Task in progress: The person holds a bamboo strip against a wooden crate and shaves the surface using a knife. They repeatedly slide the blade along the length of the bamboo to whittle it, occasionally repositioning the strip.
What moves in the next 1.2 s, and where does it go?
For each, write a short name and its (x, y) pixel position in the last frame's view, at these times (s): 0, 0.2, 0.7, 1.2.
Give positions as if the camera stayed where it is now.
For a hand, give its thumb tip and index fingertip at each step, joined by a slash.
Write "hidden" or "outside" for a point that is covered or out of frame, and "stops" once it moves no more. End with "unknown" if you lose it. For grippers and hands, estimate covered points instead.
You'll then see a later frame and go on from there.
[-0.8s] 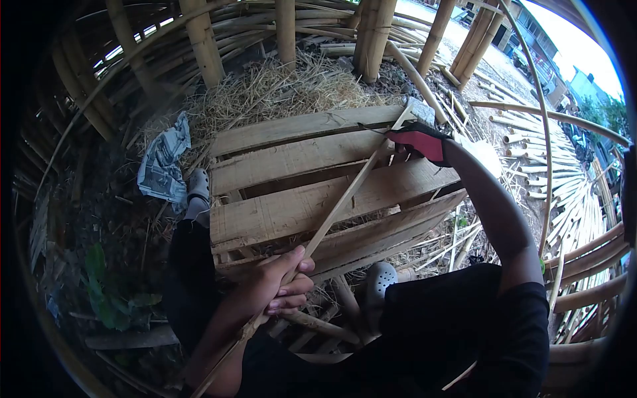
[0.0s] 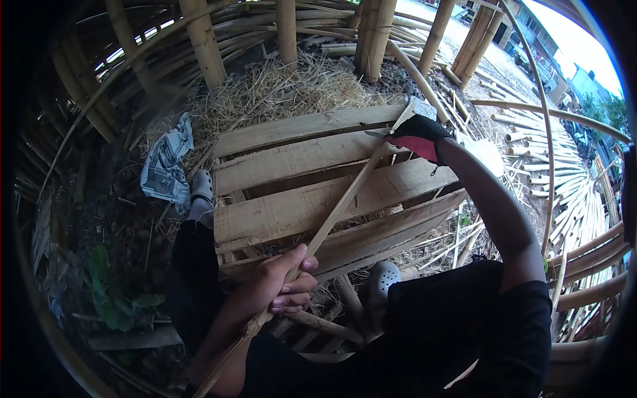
dark-bladed knife: (381, 135) (385, 122) (378, 126) (379, 126)
short bamboo offcut: (402, 116) (400, 115) (393, 111) (386, 108)
left hand: (305, 241)/(306, 268) (304, 242)/(304, 269) (304, 243)/(305, 269) (312, 264)/(302, 274)
right hand: (388, 138)/(401, 140) (393, 130)/(406, 135) (382, 128)/(388, 128) (388, 126)/(393, 136)

